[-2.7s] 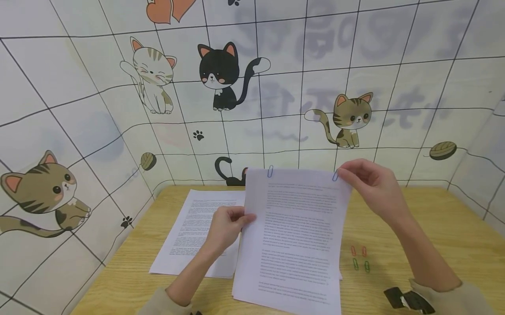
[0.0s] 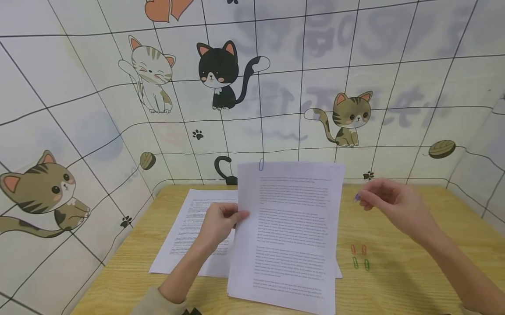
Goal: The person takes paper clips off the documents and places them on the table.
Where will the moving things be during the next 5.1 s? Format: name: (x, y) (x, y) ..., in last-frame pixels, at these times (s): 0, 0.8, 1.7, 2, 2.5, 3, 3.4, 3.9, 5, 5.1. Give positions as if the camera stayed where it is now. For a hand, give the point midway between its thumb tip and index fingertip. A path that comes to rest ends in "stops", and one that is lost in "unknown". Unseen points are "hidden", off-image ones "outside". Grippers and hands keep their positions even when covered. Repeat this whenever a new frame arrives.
blue paper clip: (358, 196) (355, 231) (359, 265) (359, 273) stops
right hand: (364, 197) (360, 231) (364, 266) (364, 270) (364, 273) (364, 258) (360, 227) (353, 203) (324, 171) (318, 171)

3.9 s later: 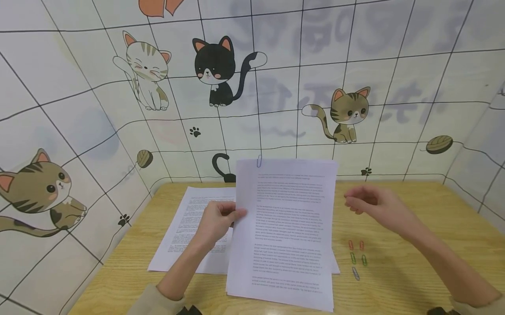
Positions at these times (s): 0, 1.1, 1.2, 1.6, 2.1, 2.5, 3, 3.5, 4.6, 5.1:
blue paper clip: (259, 161) (266, 166) (267, 167) (270, 170) (272, 171) (272, 173) (273, 173) (275, 169) (317, 178) (332, 200)
right hand: (351, 200) (322, 169) (316, 168) (294, 166) (281, 167) (278, 170) (279, 169) (282, 166) (324, 177) (339, 199)

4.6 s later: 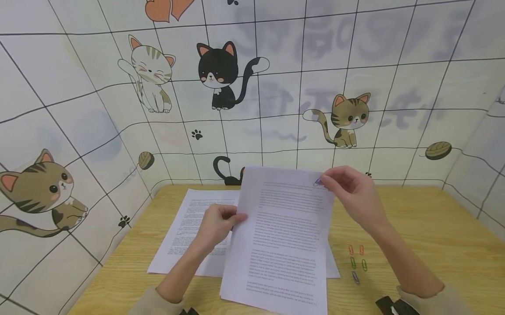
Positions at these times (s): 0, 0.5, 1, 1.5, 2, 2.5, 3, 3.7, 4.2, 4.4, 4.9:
blue paper clip: (319, 181) (333, 203) (353, 231) (364, 262) (368, 277) stops
stack of printed pages: (280, 238) (280, 237) (280, 237) (280, 237) (280, 236) (280, 236) (280, 235) (279, 234) (278, 230) (279, 227) (283, 224)
right hand: (326, 180) (340, 202) (358, 229) (368, 259) (372, 273) (374, 269) (365, 243) (339, 212) (325, 215) (323, 216) (328, 222)

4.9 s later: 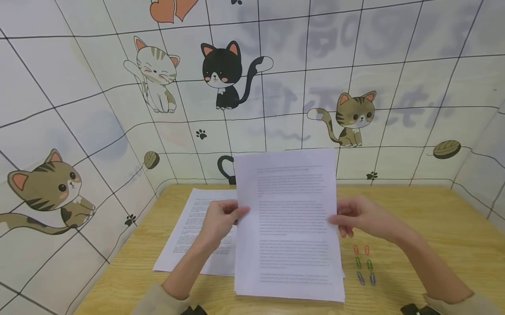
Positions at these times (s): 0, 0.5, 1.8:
stack of printed pages: (287, 223) (304, 212) (372, 200)
left hand: (252, 210) (267, 206) (332, 205)
right hand: (332, 221) (347, 206) (415, 186)

